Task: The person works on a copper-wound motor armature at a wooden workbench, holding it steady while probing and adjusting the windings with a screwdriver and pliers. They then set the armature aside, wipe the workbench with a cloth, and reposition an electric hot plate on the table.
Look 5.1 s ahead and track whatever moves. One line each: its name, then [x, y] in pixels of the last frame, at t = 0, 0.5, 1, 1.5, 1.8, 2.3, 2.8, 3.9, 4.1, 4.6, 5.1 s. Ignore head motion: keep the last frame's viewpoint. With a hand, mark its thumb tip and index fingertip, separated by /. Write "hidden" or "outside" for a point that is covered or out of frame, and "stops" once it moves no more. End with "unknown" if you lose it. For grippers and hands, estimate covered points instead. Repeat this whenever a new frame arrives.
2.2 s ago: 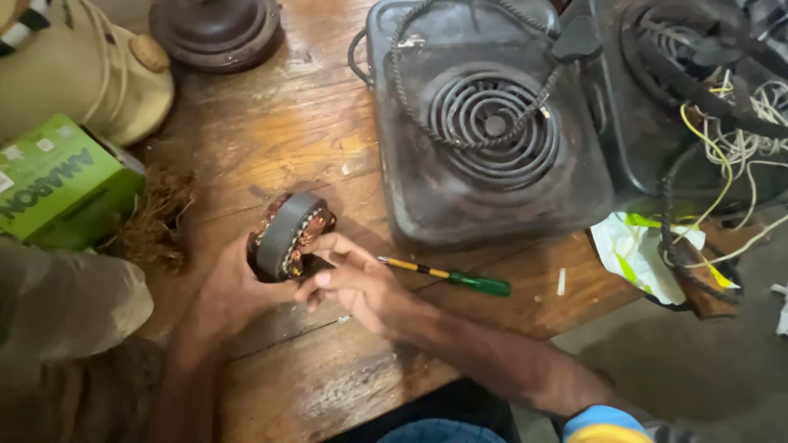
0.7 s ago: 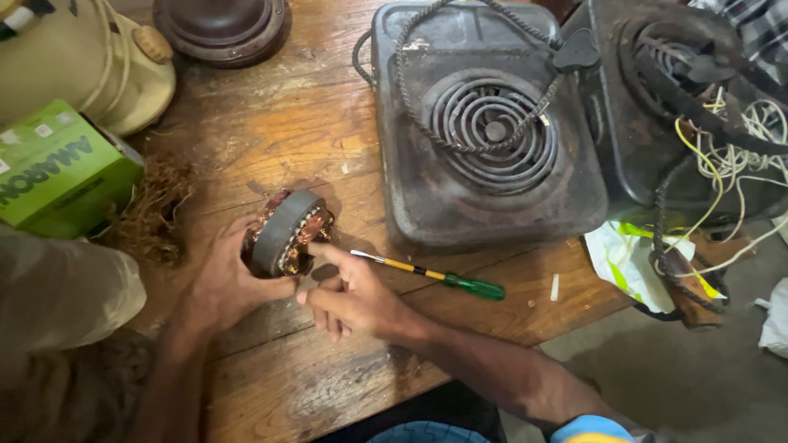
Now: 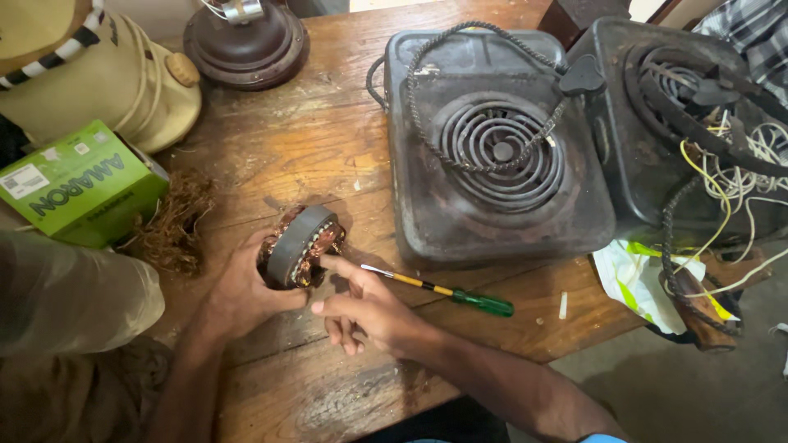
left hand: [306, 297]/[307, 246] [309, 298]/[307, 255] [305, 298]/[307, 242] [305, 292]/[304, 238] [306, 294]/[304, 243] [306, 303]/[308, 252] [301, 308]/[302, 257] [317, 305]/[319, 259] [314, 309]/[315, 256] [313, 309]/[313, 251] [317, 316]/[307, 248]
right hand: [321, 308]/[315, 262] [328, 294]/[316, 263] [329, 291]/[319, 261] [330, 296]/[316, 257] [328, 299]/[316, 257] [327, 309]/[319, 264] [329, 314]/[318, 269] [340, 314]/[330, 266] [336, 319]/[328, 269] [335, 328]/[324, 270] [334, 312]/[321, 272]

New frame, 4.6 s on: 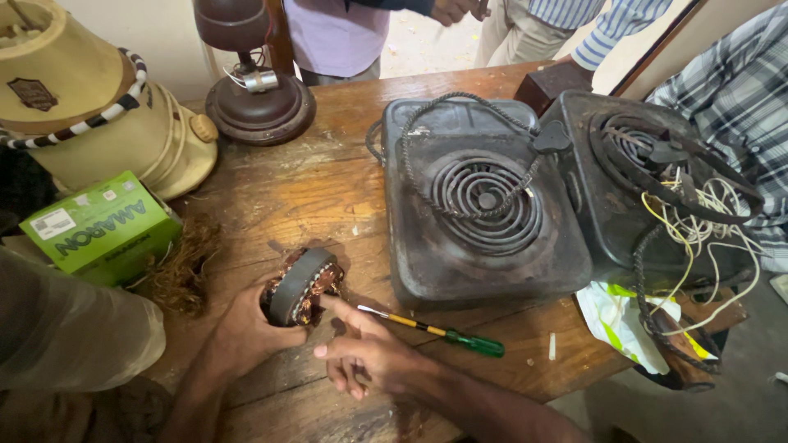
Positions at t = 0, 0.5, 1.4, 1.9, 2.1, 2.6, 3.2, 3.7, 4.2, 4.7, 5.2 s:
left hand: [305, 335]/[307, 285] [309, 340]/[302, 282] [291, 294]/[285, 279] [282, 289]/[278, 280] [277, 299]/[270, 294] [267, 306]/[272, 309] [276, 370]/[281, 366] [256, 347]/[238, 293] [285, 322]/[271, 315] [285, 320]/[284, 314] [286, 315]/[293, 308]
right hand: [323, 350]/[316, 303] [323, 336]/[314, 304] [337, 319]/[349, 334] [333, 331]/[328, 328] [330, 336]/[324, 329] [333, 341]/[324, 329] [303, 358]/[311, 320] [304, 359]/[306, 351] [322, 355]/[325, 349] [330, 361]/[335, 361] [328, 380]/[330, 381]

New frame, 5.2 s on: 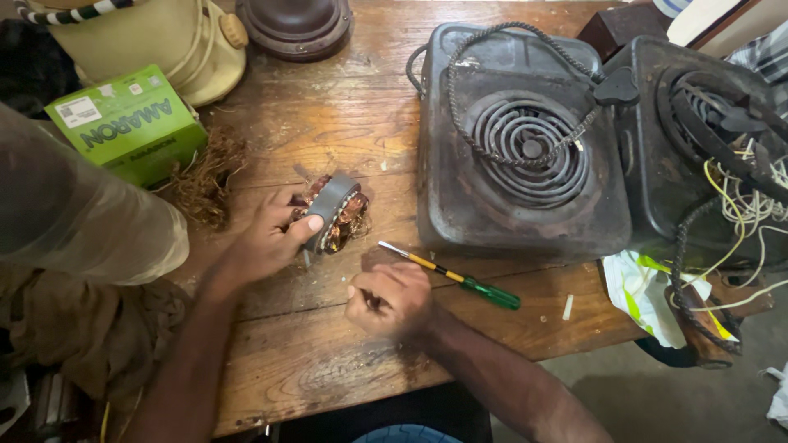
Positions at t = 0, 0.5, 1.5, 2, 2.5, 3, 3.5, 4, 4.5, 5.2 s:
copper-wound motor armature: [332, 212] [333, 212] [335, 209] [332, 219] [333, 216] [329, 220] [320, 225] stops
left hand: [317, 224]/[323, 220] [320, 224]/[326, 209] [325, 215]/[339, 200] [310, 204]/[326, 207] [317, 200]/[319, 205] [307, 205]/[301, 205] [306, 211]/[304, 215] [306, 216]/[303, 222] [304, 223]/[312, 220] [308, 216]/[315, 213]
right hand: [356, 287]/[358, 287] [354, 292]/[360, 292] [384, 253]/[387, 250] [383, 244]/[387, 235] [360, 247]/[358, 235] [344, 258]/[325, 241] [331, 261]/[324, 249] [326, 269]/[331, 273] [328, 274]/[334, 277] [334, 262]/[339, 266]

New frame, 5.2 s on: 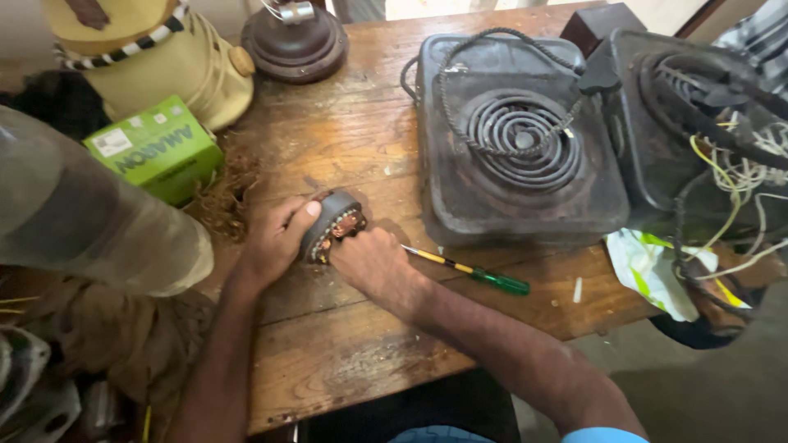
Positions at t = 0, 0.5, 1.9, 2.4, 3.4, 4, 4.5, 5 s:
copper-wound motor armature: [332, 225] [343, 221] [346, 194] [344, 198] [339, 207] [338, 220] [339, 238] [336, 246]
left hand: [314, 209]/[322, 208] [324, 202]/[340, 201] [326, 177]/[345, 187] [324, 181]/[339, 184] [321, 189]/[323, 203] [312, 200]/[332, 194] [313, 221]/[335, 219] [311, 226]/[334, 226]
right hand: [345, 258]/[350, 262] [363, 258]/[348, 242] [359, 224]/[357, 207] [356, 228]/[352, 213] [412, 257]/[415, 247] [623, 275]/[630, 274] [557, 283]/[571, 283] [549, 259]/[558, 262]

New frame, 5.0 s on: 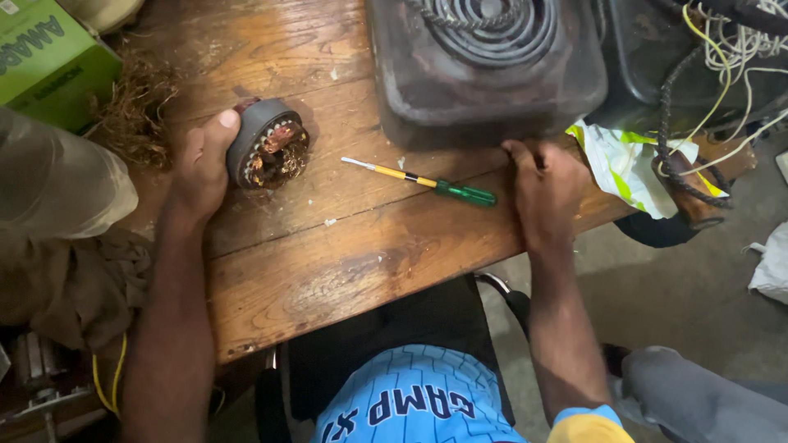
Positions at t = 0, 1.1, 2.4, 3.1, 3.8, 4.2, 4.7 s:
copper-wound motor armature: [267, 143] [261, 128] [257, 123] [248, 117] [249, 119] [255, 114] [262, 108]
yellow-handled pliers: hidden [499, 136] [438, 226] [301, 164] [302, 157] [304, 156] [339, 168]
left hand: [229, 116]/[263, 119] [224, 101]/[257, 102] [220, 98]/[246, 103] [209, 93]/[236, 99] [206, 89]/[241, 101] [216, 87]/[243, 91] [224, 81]/[241, 100]
right hand: [510, 143]/[521, 147] [494, 146]/[513, 145] [453, 271]/[456, 244] [342, 199]/[336, 183] [319, 191]/[346, 193] [313, 165]/[317, 189] [360, 214]/[353, 200]

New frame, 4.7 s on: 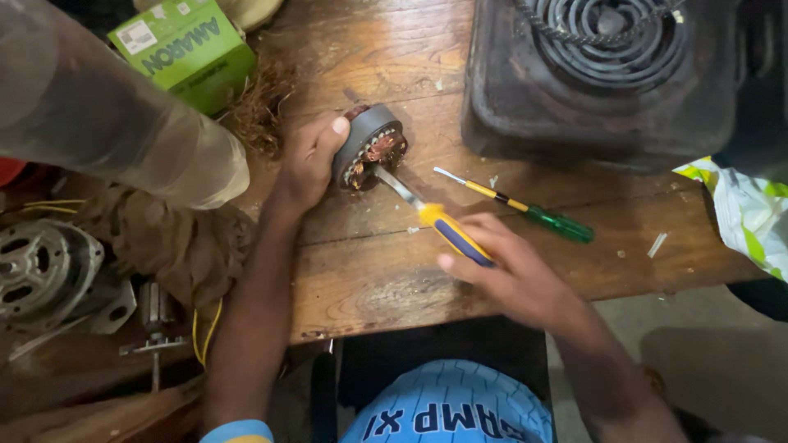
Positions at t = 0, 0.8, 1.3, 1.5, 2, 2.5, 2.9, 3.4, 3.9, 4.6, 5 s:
copper-wound motor armature: [369, 146] [382, 137] [374, 132] [374, 132] [363, 138] [367, 136] [370, 136] [375, 134] [366, 121] [363, 113] [361, 112]
yellow-handled pliers: [431, 214] [448, 196] [402, 172] [395, 166] [403, 180] [479, 201] [476, 197] [472, 201] [471, 199] [514, 201] [514, 201]
left hand: [343, 123]/[352, 136] [356, 110]/[378, 112] [347, 108]/[360, 114] [345, 107]/[373, 97] [332, 113]/[341, 129] [337, 111]/[359, 108] [339, 112]/[341, 109] [349, 114]/[345, 108] [373, 145]/[344, 72] [367, 175]/[352, 57] [361, 170]/[349, 58]
right hand: [445, 263]/[438, 244] [461, 252]/[461, 203] [416, 218]/[422, 188] [405, 201]/[416, 194] [412, 224]/[418, 218] [488, 245]/[490, 212] [484, 241]/[487, 207] [476, 240]/[483, 211] [492, 193]/[497, 176] [388, 157]/[393, 149] [389, 168]/[387, 145]

